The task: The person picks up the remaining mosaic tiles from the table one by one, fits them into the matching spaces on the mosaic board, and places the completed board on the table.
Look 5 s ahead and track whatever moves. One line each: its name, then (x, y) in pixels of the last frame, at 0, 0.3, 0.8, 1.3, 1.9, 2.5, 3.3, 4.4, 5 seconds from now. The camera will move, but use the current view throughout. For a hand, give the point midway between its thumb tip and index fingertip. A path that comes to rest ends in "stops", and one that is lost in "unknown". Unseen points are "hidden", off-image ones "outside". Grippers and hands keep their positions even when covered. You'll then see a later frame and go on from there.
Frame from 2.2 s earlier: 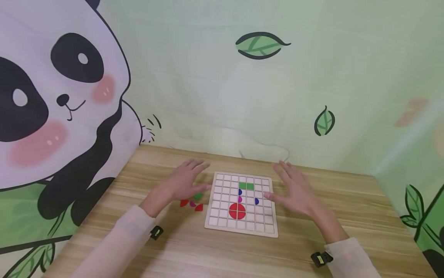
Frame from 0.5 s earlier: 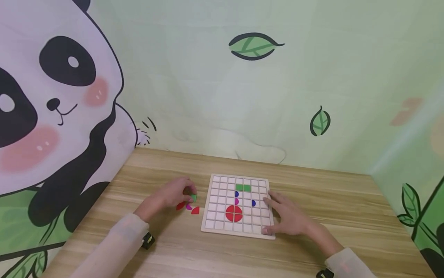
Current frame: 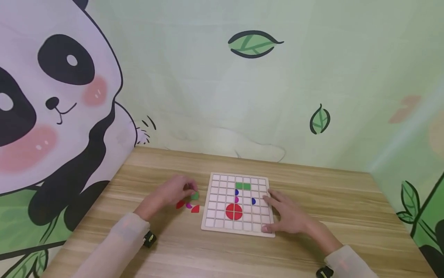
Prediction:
green square tile: (194, 196) (212, 191) (238, 187) (248, 187) (254, 189) stops
left hand: (196, 189) (211, 184) (235, 178) (249, 180) (252, 181) (248, 180) (200, 179) (191, 201) (192, 200)

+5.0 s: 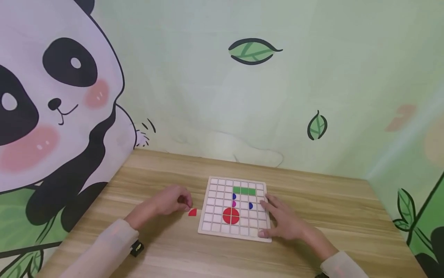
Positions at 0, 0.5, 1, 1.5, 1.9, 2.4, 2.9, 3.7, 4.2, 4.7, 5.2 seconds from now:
magenta semicircle tile: (187, 207) hidden hidden hidden (247, 195) (250, 198) stops
left hand: (190, 202) (205, 196) (221, 188) (235, 183) (244, 187) (247, 190) (247, 192) (246, 191) (226, 183) (198, 178) (185, 183)

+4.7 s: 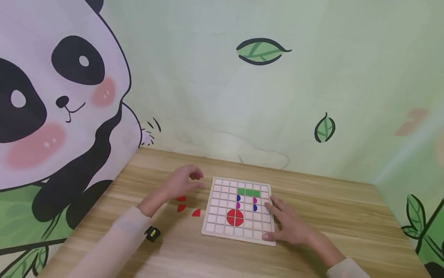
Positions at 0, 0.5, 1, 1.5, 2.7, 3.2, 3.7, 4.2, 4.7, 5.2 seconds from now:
red quarter-circle tile: (184, 190) (184, 190) (184, 190) (184, 189) (217, 189) (240, 202) (250, 210) (250, 216) stops
left hand: (203, 179) (189, 183) (185, 189) (186, 186) (217, 184) (237, 196) (247, 202) (248, 207) (247, 206) (225, 194)

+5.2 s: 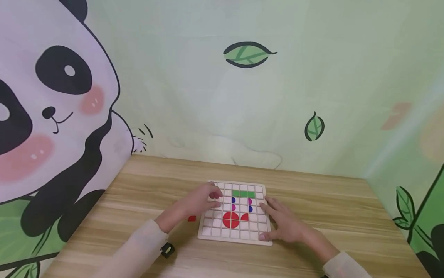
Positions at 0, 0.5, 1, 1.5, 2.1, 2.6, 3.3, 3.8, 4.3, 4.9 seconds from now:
red quarter-circle tile: (177, 204) (177, 204) (177, 204) (178, 204) (177, 204) (178, 202) (205, 199) (234, 207) (249, 211) (253, 218)
left hand: (219, 196) (193, 189) (181, 195) (180, 198) (180, 199) (180, 196) (204, 192) (230, 199) (244, 202) (247, 207)

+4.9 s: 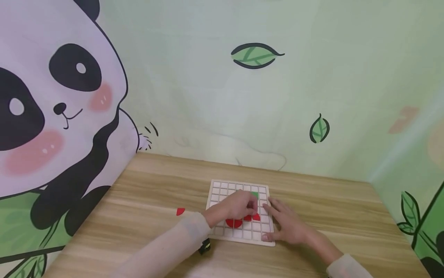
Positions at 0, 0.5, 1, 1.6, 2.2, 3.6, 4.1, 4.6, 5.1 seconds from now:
red quarter-circle tile: (180, 211) (180, 211) (180, 211) (180, 211) (180, 211) (184, 207) (195, 204) (213, 206) (230, 211)
left hand: (251, 207) (251, 209) (251, 208) (225, 194) (196, 193) (187, 203) (194, 199) (211, 201) (229, 206)

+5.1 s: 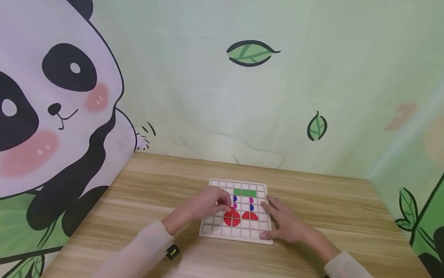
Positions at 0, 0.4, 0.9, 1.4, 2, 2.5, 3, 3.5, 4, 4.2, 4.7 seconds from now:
red quarter-circle tile: (228, 210) (239, 215) (245, 221) stops
left hand: (227, 205) (236, 208) (240, 213) (241, 215) (242, 217) (241, 216) (230, 206) (199, 198) (197, 207) stops

